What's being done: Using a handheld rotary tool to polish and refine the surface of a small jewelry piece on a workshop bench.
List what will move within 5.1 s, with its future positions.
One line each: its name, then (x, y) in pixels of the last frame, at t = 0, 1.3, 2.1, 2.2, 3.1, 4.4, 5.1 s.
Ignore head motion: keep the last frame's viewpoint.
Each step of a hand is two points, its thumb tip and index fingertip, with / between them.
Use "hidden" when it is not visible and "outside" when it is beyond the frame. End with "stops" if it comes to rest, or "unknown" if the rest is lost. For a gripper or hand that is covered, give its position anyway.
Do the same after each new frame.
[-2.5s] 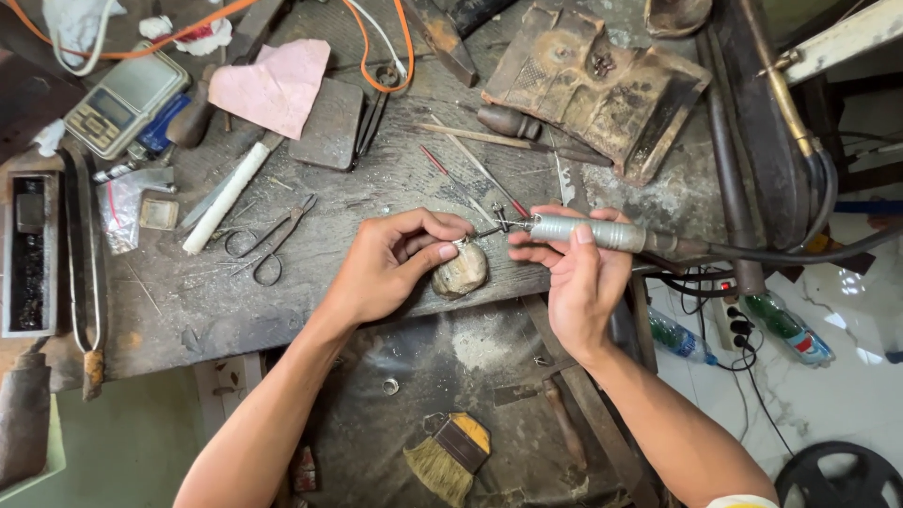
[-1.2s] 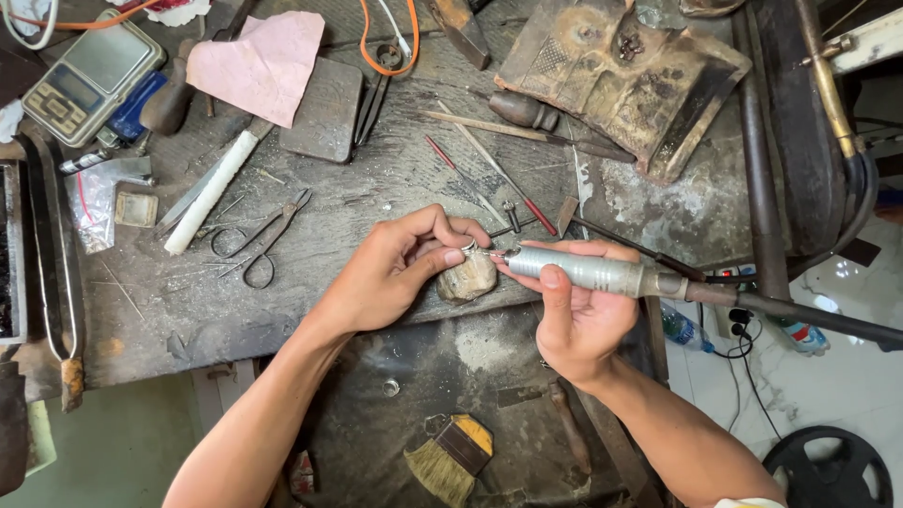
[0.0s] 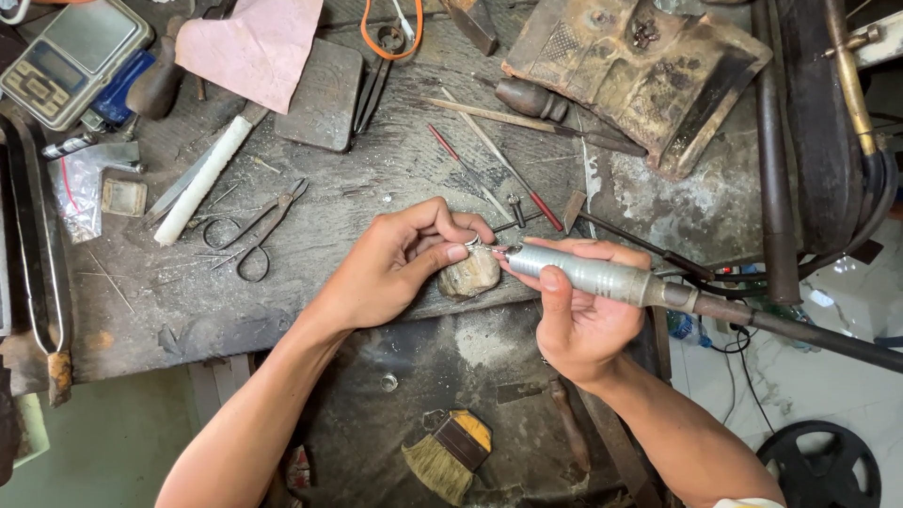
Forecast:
right hand: (542, 266)/(570, 251) (533, 267)/(554, 244) (534, 263)/(560, 243) (530, 265)/(557, 244) (528, 265)/(554, 244) (535, 261)/(557, 245) (514, 263)/(544, 243)

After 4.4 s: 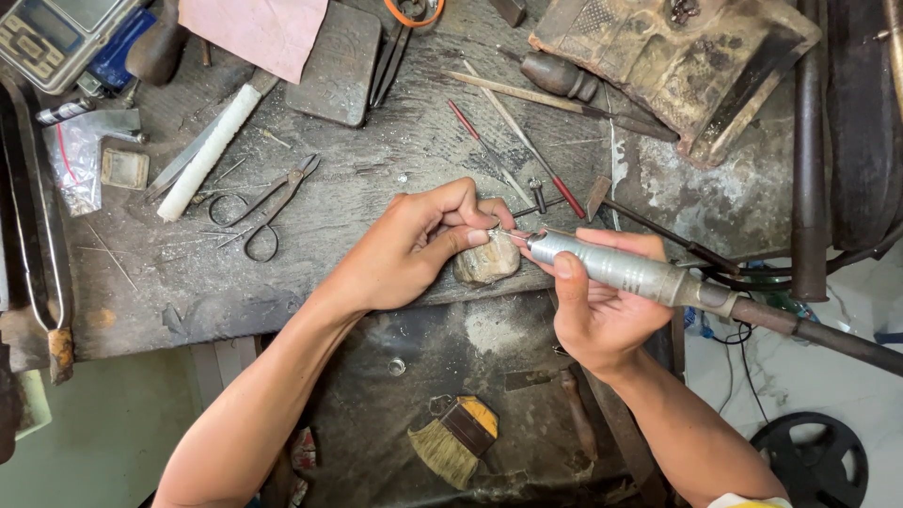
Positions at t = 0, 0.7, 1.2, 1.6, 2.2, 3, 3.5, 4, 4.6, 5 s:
left hand: (490, 234)/(486, 238) (491, 238)/(487, 243) (488, 230)/(492, 231) (491, 232)/(493, 231) (492, 235)/(488, 240) (491, 233)/(484, 239) (493, 235)/(487, 237) (487, 231)/(490, 232) (484, 230)/(495, 209) (490, 235)/(493, 230)
right hand: (559, 249)/(581, 232) (536, 250)/(569, 230) (555, 248)/(582, 229) (559, 250)/(577, 230) (540, 251)/(571, 229) (532, 250)/(579, 219) (533, 250)/(567, 225) (542, 255)/(569, 233) (544, 253)/(568, 229) (535, 251)/(564, 230)

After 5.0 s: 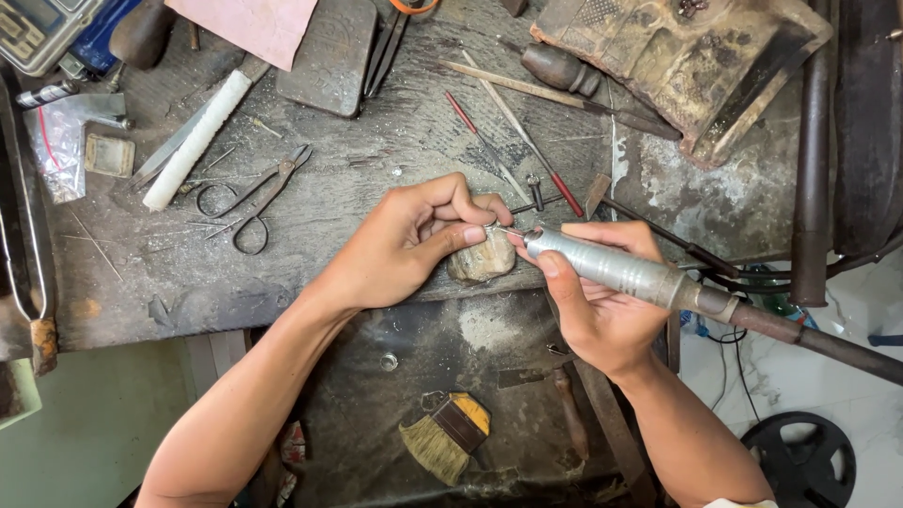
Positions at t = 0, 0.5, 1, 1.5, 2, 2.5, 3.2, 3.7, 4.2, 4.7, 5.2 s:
silver rotary tool handpiece: (610, 267) (608, 263) (627, 272) (609, 269) (597, 273) (642, 281) (624, 269) (630, 264) (647, 254) (640, 251) (637, 249)
small silver ring: (491, 227) (492, 228) (493, 226) (494, 228) (495, 230) (492, 221) (480, 200) (480, 201) (476, 204) (466, 204) (441, 202)
left hand: (485, 232)/(489, 227) (487, 235)/(488, 237) (488, 230)/(492, 225) (488, 232)/(489, 230) (490, 234)/(491, 232) (489, 229)/(508, 208) (472, 202)/(484, 181) (473, 204)/(485, 181) (477, 218)/(482, 170) (471, 222)/(475, 168) (449, 221)/(440, 186)
right hand: (531, 250)/(562, 228) (532, 255)/(559, 229) (549, 258)/(571, 229) (529, 257)/(561, 231) (524, 252)/(551, 228) (581, 259)/(601, 230) (570, 260)/(590, 231) (571, 255)/(592, 223) (605, 243)/(632, 219) (598, 242)/(623, 217) (596, 240)/(621, 218)

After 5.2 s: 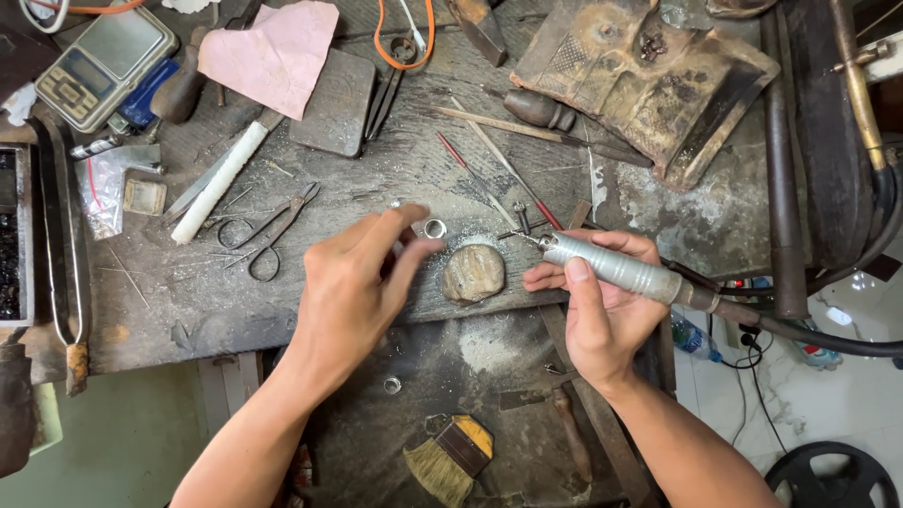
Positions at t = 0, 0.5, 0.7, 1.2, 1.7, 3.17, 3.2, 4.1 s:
silver rotary tool handpiece: (615, 267) (612, 268) (609, 274) (596, 292) (596, 290) (593, 271) stops
small silver ring: (435, 229) (435, 229) (435, 229) hidden hidden (477, 246) stops
white wax stick: (220, 182) (224, 177) (277, 185) (457, 271) (447, 265) (314, 197) stops
left hand: (441, 246)/(432, 215) (233, 178)/(226, 149) (286, 173)/(285, 149) (465, 262)/(473, 239) (455, 263)/(466, 235) (470, 270)/(481, 241) (472, 272)/(481, 241) (469, 251)/(471, 256)
right hand: (576, 259)/(599, 239) (568, 267)/(592, 242) (562, 275)/(588, 250) (551, 294)/(575, 268) (550, 292)/(575, 266) (552, 270)/(577, 252) (551, 270)/(576, 251) (543, 271)/(575, 256)

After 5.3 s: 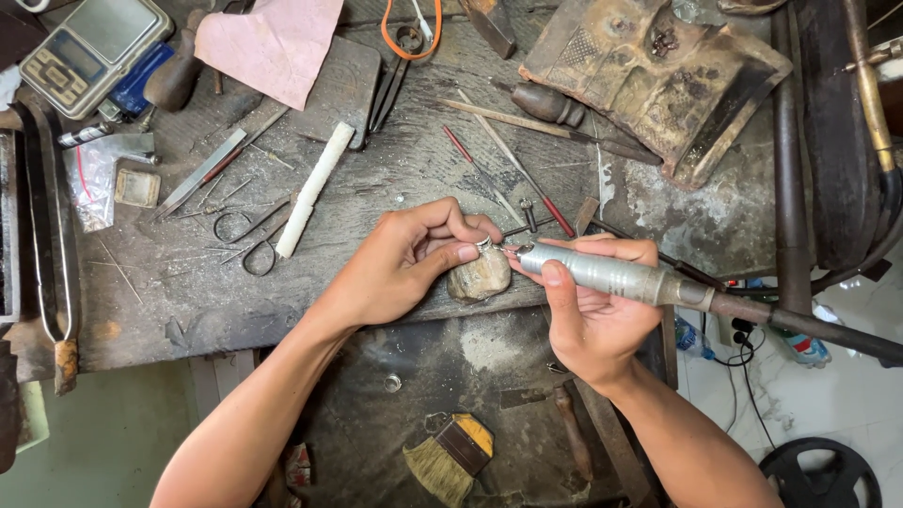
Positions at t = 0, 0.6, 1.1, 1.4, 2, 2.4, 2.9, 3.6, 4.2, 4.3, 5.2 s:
left hand: (477, 244)/(456, 254) (477, 245)/(457, 255) (480, 244)/(452, 252) (486, 252)/(479, 255) (487, 251)/(478, 258) (486, 250)/(476, 254) (484, 248)/(476, 254) (484, 252)/(472, 257) (479, 248)/(478, 251) (476, 246)/(476, 246) (476, 246)/(461, 256)
right hand: (547, 268)/(582, 255) (541, 267)/(578, 248) (534, 265)/(571, 247) (530, 260)/(570, 245) (529, 257)/(562, 241) (531, 253)/(561, 238) (532, 255)/(559, 238) (537, 261)/(562, 241) (525, 262)/(554, 239) (539, 265)/(570, 242) (554, 271)/(568, 246)

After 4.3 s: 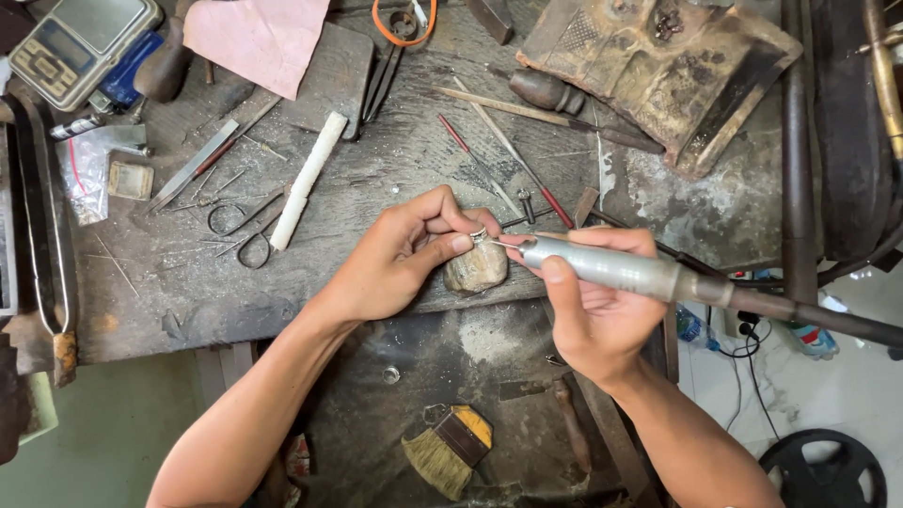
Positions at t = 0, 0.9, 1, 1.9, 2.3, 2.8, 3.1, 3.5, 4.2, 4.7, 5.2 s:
silver rotary tool handpiece: (602, 267) (594, 262) (593, 262) (590, 263) (587, 268) (586, 271) (592, 274) (590, 272) (584, 267) (601, 274) (609, 273)
left hand: (472, 239)/(472, 239) (471, 239)/(456, 249) (473, 239)/(454, 248) (474, 239)/(455, 245) (474, 239)/(455, 245) (473, 237)/(451, 247) (471, 237)/(463, 245) (475, 239)/(456, 248) (475, 240)/(453, 248) (472, 237)/(465, 241) (471, 231)/(469, 235)
right hand: (534, 258)/(567, 234) (550, 264)/(565, 238) (553, 261)/(566, 236) (531, 262)/(553, 236) (527, 266)/(549, 238) (532, 267)/(557, 240) (539, 271)/(564, 242) (538, 269)/(563, 240) (523, 266)/(544, 237) (543, 271)/(569, 241) (554, 272)/(576, 243)

